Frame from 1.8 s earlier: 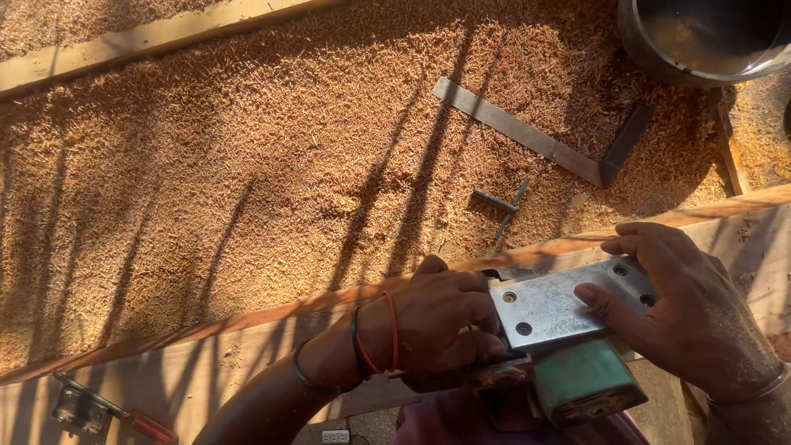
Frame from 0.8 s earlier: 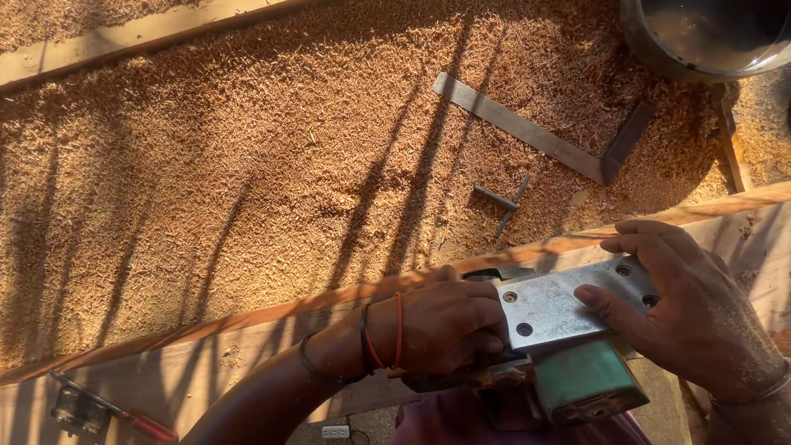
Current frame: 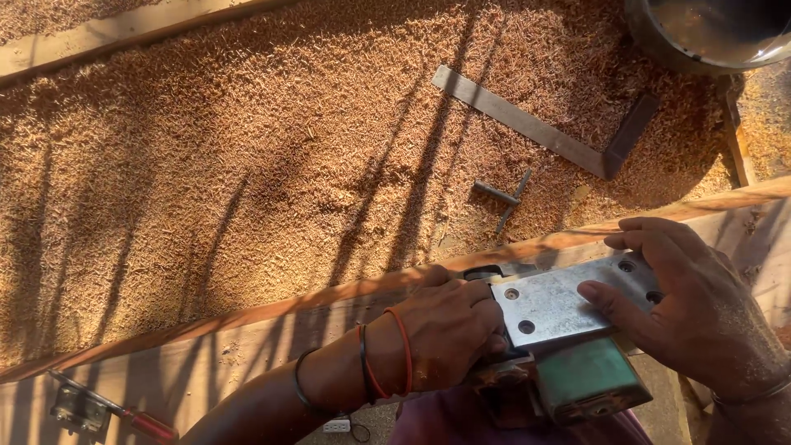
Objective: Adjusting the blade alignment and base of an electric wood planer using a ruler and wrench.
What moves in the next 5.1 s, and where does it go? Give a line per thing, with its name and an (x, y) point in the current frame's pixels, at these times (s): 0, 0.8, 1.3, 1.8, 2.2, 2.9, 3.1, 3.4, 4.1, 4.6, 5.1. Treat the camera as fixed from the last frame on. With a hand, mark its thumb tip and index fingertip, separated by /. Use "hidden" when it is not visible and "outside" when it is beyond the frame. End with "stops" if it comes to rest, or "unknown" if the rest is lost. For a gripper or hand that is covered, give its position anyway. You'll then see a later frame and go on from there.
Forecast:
green electric wood planer: (551, 331) (555, 331) (554, 334) (552, 333) (553, 333) (555, 333) (554, 335) (555, 334) (549, 310) (526, 315) (496, 322)
T-handle socket wrench: (506, 197) (506, 197) (506, 197) (506, 197) (506, 197) (506, 197) (506, 197) (506, 197) (499, 191) (531, 196) (496, 319)
left hand: (499, 348)/(488, 331) (495, 345)/(495, 330) (495, 353)/(499, 337) (501, 354)/(487, 335) (496, 353)/(495, 338) (500, 350)/(491, 339) (496, 351)/(495, 339) (499, 355)/(501, 341) (449, 377)/(445, 274) (444, 396)/(461, 279) (436, 397)/(461, 294)
right hand: (588, 290)/(621, 238) (587, 289)/(622, 240) (588, 291)/(623, 241) (588, 290)/(626, 236) (586, 291)/(623, 237) (587, 292)/(623, 240) (587, 294)/(621, 240) (587, 296)/(615, 246) (522, 208)/(499, 206) (534, 204)/(553, 198) (542, 322)/(504, 321)

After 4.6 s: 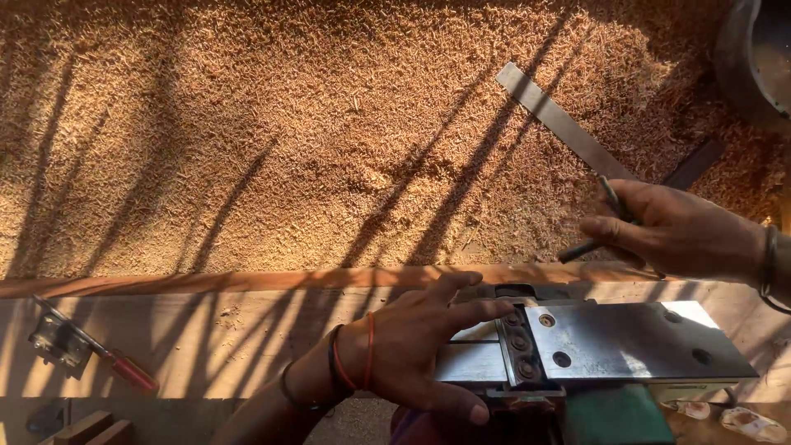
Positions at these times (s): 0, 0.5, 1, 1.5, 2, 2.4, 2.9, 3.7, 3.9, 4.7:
green electric wood planer: (581, 358) (544, 357) (539, 358) (553, 362) (555, 362) (555, 362) (564, 365) outside outside outside
T-handle socket wrench: (603, 232) (565, 362) (538, 353) (557, 344) (558, 343) (557, 349) (570, 338) outside outside (748, 354)
left hand: (477, 423)/(509, 302) (468, 422)/(505, 318) (468, 418)/(503, 319) (478, 419)/(477, 282) (485, 423)/(488, 280) (482, 428)/(487, 280) (483, 409)/(496, 266) outside/(559, 398) outside/(569, 421) outside
right hand: (592, 238)/(613, 236) (590, 367)/(548, 357) (562, 371)/(527, 351) (554, 353)/(551, 335) (555, 344)/(548, 286) (569, 344)/(557, 345) (592, 353)/(588, 351) outside/(771, 347) outside/(790, 369) (762, 339)/(723, 329)

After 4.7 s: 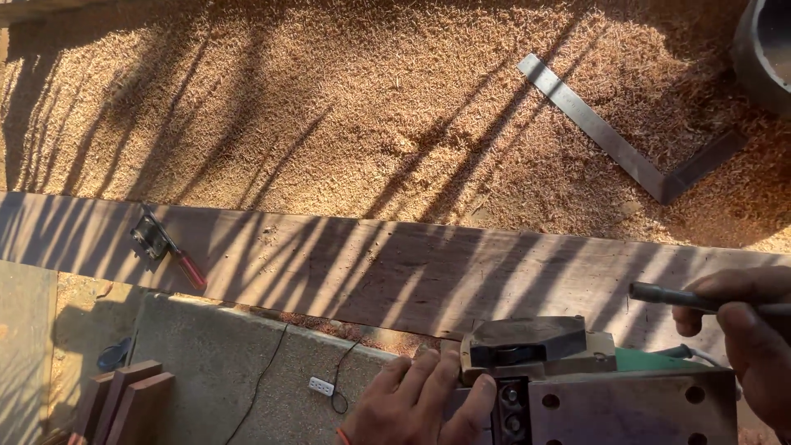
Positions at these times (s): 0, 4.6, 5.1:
green electric wood planer: (581, 396) (572, 402) (571, 418)
left hand: (478, 406)/(483, 372) outside/(488, 350) outside/(481, 348)

